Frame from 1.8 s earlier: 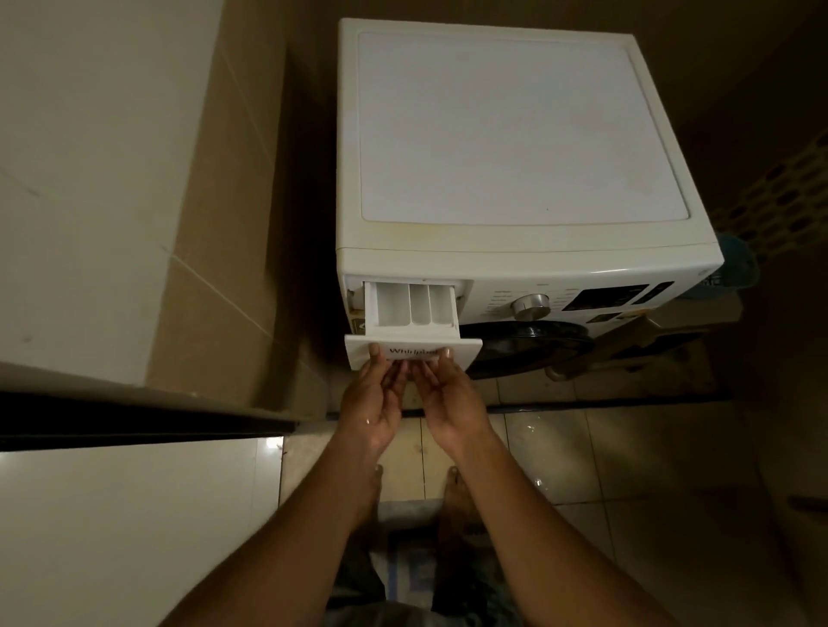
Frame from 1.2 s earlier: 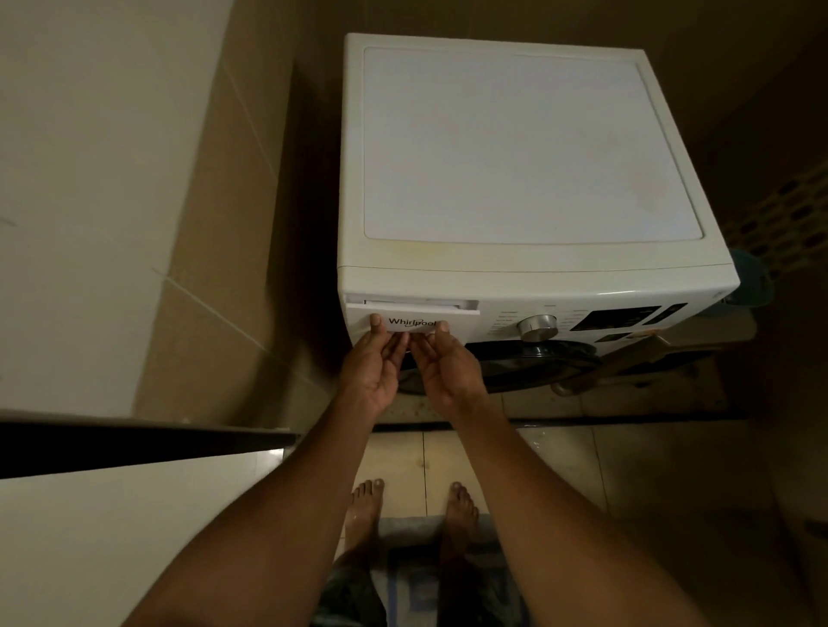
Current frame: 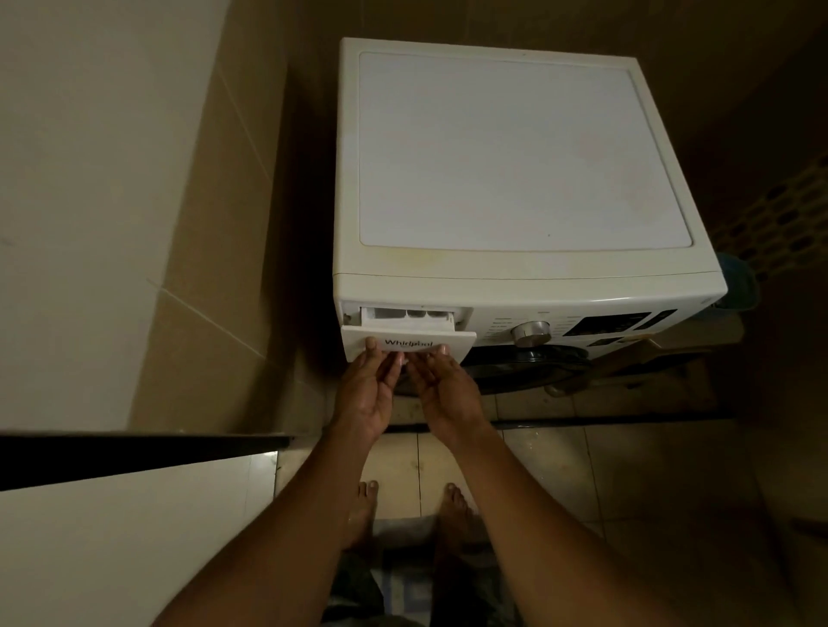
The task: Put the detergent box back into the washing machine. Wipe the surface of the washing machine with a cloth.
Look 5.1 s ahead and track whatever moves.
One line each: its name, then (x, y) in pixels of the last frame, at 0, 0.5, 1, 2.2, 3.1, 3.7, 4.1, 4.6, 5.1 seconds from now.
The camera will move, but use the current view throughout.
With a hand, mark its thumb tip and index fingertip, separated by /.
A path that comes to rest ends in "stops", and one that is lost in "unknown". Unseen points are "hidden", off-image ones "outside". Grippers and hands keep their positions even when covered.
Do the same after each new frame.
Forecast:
white detergent drawer: (408, 336) (406, 320) (400, 314) stops
black and white checkered cloth: hidden hidden hidden outside (711, 280) (766, 264) outside (723, 367) (513, 303)
left hand: (377, 343)/(386, 341) (379, 317)/(384, 319) (442, 359)/(436, 373) outside (696, 280)/(688, 281) (762, 271)/(763, 263) outside (742, 420)/(762, 367) (482, 408)/(460, 370)
right hand: (439, 349)/(423, 343) (437, 322)/(415, 325) (454, 354)/(451, 368) outside (704, 296)/(700, 293) (768, 273)/(759, 269) outside/(827, 297) (730, 376)/(703, 356) (474, 315)/(498, 279)

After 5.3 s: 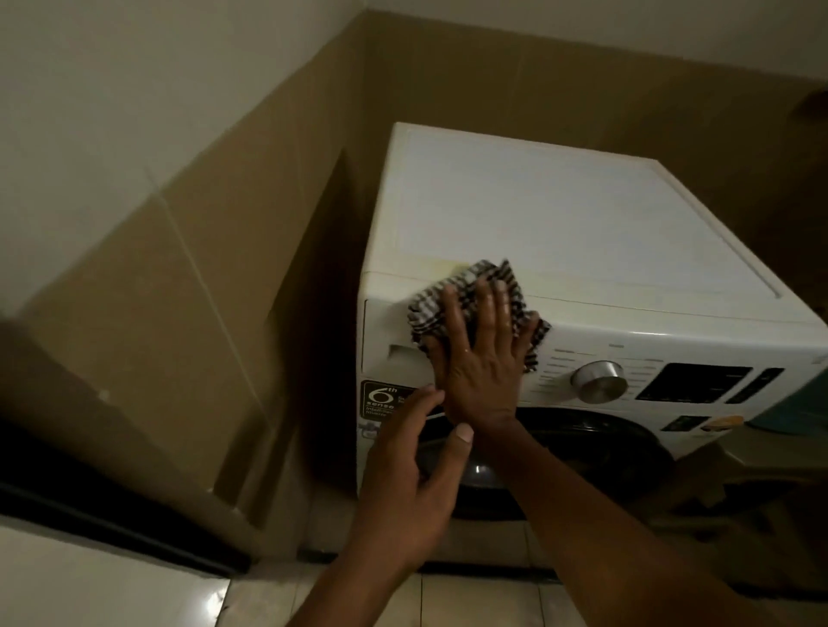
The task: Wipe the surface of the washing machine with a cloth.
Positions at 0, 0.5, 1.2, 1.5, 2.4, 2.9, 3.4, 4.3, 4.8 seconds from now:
black and white checkered cloth: (475, 314) (456, 368) (468, 383) (441, 382) (424, 297) (493, 361) (375, 335) (647, 340) (741, 317)
left hand: (464, 425)/(442, 376) (443, 461)/(399, 415) (407, 465)/(392, 433) (388, 482)/(376, 449) (400, 393)/(351, 359) (404, 436)/(347, 397) (385, 409)/(326, 372) (561, 410)/(498, 361) (792, 376)/(767, 321)
right hand: (423, 334)/(439, 286) (481, 399)/(426, 384) (455, 415)/(438, 360) (454, 417)/(407, 392) (399, 348)/(391, 295) (518, 385)/(469, 365) (364, 380)/(339, 351) (646, 403)/(652, 345) (733, 374)/(750, 320)

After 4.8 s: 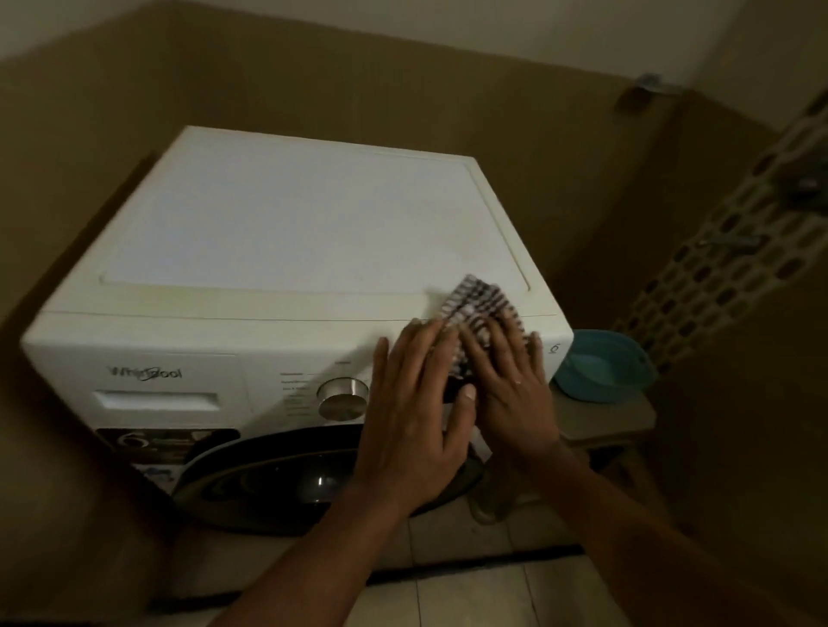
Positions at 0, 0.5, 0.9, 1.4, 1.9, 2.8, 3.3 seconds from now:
black and white checkered cloth: (479, 318) (547, 393) (624, 389) (666, 380) (678, 354) (606, 366) (612, 350)
left hand: (470, 382)/(458, 327) (527, 399)/(533, 378) (650, 371)/(629, 387) (682, 369)/(680, 369) (654, 330)/(648, 349) (596, 363)/(584, 359) (612, 364)/(609, 352)
right hand: (473, 375)/(478, 322) (535, 401)/(545, 392) (610, 385)/(664, 348) (687, 367)/(656, 372) (693, 362)/(689, 342) (619, 352)/(610, 345) (634, 370)/(628, 350)

